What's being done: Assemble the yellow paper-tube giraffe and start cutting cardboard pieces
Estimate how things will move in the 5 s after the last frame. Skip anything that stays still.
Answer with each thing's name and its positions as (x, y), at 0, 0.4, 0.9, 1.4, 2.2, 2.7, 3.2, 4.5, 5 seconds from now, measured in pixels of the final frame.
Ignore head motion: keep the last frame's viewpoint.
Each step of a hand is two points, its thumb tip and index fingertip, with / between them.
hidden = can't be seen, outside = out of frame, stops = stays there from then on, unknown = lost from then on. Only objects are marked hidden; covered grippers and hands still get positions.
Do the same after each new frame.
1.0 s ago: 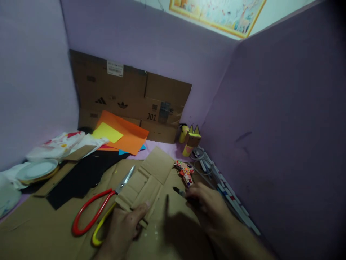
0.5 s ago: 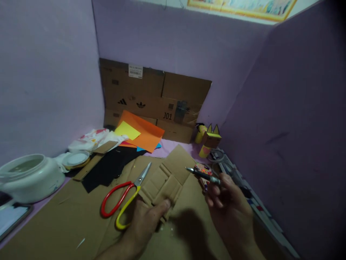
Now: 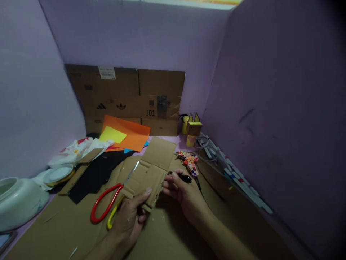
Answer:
black pen: (181, 177) (181, 180) (181, 181) (182, 185) (185, 183) (185, 184) (207, 178) (170, 193) (178, 180)
large creased cardboard strip: (154, 166) (157, 168) (157, 168) (160, 170) (162, 171) (162, 170) (156, 172) stops
right hand: (173, 173)/(175, 173) (163, 180)/(174, 178) (163, 182)/(175, 179) (163, 184)/(176, 181) (167, 180)/(178, 180) (167, 180)/(178, 182) (191, 170)/(188, 167) (157, 195)/(159, 199) (165, 182)/(167, 185)

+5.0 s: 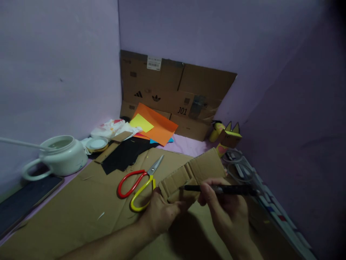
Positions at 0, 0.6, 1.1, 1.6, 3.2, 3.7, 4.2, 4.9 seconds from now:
black pen: (217, 189) (219, 190) (228, 194) (220, 192) (220, 192) (230, 194) (225, 194) (218, 194)
large creased cardboard strip: (195, 173) (188, 161) (200, 169) (194, 179) (188, 168) (200, 171) (195, 173) (189, 176)
small cardboard rectangle: (175, 183) (172, 172) (199, 190) (189, 191) (190, 188) (160, 179) (153, 159) (161, 160)
left hand: (193, 202)/(198, 187) (185, 189)/(184, 176) (182, 184)/(171, 171) (179, 180)/(174, 178) (173, 175)/(167, 175) (157, 166)/(158, 171) (153, 164)/(154, 160) (122, 145)/(124, 140)
right hand: (202, 186)/(201, 189) (208, 181)/(210, 176) (199, 184)/(199, 171) (202, 180)/(199, 177) (203, 186)/(201, 170) (206, 184)/(206, 176) unknown

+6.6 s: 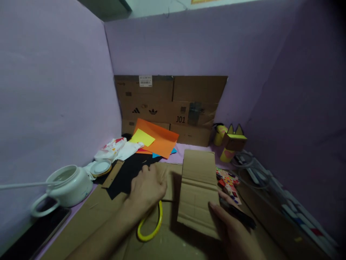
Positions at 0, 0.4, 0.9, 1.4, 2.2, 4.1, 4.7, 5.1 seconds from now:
black pen: (236, 212) (238, 211) (239, 211) (236, 212) (189, 170) (228, 203) (237, 211) (234, 214)
large creased cardboard strip: (198, 189) (200, 187) (202, 187) (198, 187) (163, 163) (191, 223) stops
small cardboard rectangle: (160, 173) (153, 166) (145, 158) (125, 163) (125, 163) (131, 160) (137, 166) (137, 166)
left hand: (164, 179)/(156, 171) (174, 191)/(168, 177) (146, 167)/(144, 160) (183, 205)/(178, 194) (155, 188)/(155, 181) (131, 166)/(128, 160) outside/(184, 206) outside/(189, 208)
right hand: (213, 200)/(211, 187) (217, 200)/(215, 184) (216, 200)/(214, 185) (213, 203)/(211, 184) (190, 178)/(182, 169) (216, 200)/(218, 193) (225, 205)/(211, 201) (226, 208)/(212, 211)

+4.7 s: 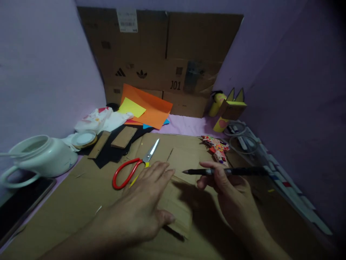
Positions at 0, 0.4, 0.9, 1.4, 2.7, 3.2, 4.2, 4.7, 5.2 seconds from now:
black pen: (226, 172) (223, 175) (213, 180) (207, 191) (206, 185) (209, 180) (210, 170) (214, 165) (220, 168)
left hand: (167, 214)/(173, 171) (167, 231)/(178, 172) (168, 232)/(178, 173) (171, 230)/(179, 174) (172, 227)/(179, 174) (172, 226)/(179, 175) (171, 226)/(178, 172) unknown
right hand: (214, 167)/(200, 165) (215, 170)/(200, 174) (195, 180)/(193, 188) (183, 197)/(182, 202) (183, 189)/(182, 194) (186, 182)/(186, 188) (190, 169)/(191, 176) (192, 160)/(194, 161) (201, 156)/(200, 150)

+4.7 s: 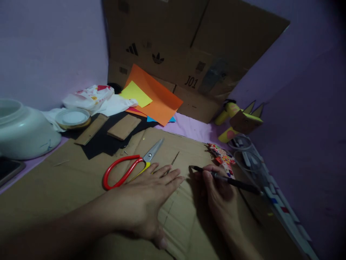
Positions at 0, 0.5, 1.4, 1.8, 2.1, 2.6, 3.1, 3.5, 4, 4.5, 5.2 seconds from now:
black pen: (225, 179) (230, 184) (221, 200) (208, 162) (189, 140) stops
small cardboard rectangle: (124, 126) (124, 126) (124, 126) (127, 125) (123, 122) (226, 204) (186, 216) (182, 220) (181, 223) (181, 225) (183, 229)
right hand: (204, 170)/(203, 170) (214, 167)/(210, 159) (209, 191)/(206, 179) (207, 164)/(197, 150) (196, 141)/(184, 134) (221, 198)/(211, 194) (192, 212)/(198, 190) (190, 214)/(195, 195) (189, 214)/(194, 198) (188, 215)/(193, 199) (188, 217)/(193, 199)

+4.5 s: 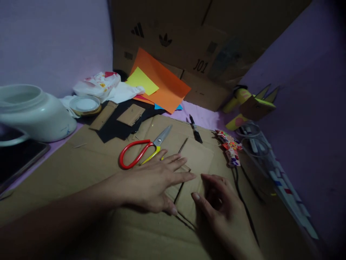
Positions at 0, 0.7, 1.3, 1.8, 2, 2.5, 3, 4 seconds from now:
small cardboard rectangle: (190, 196) (197, 203) (188, 195) (193, 181) (192, 176) (200, 178) (227, 205) (229, 203)
left hand: (176, 215)/(193, 176) (176, 216)/(194, 185) (176, 215)/(192, 170) (189, 187)/(190, 188) (189, 195)/(192, 198) (194, 201)/(194, 202) (179, 202)/(195, 200) (182, 202)/(194, 201)

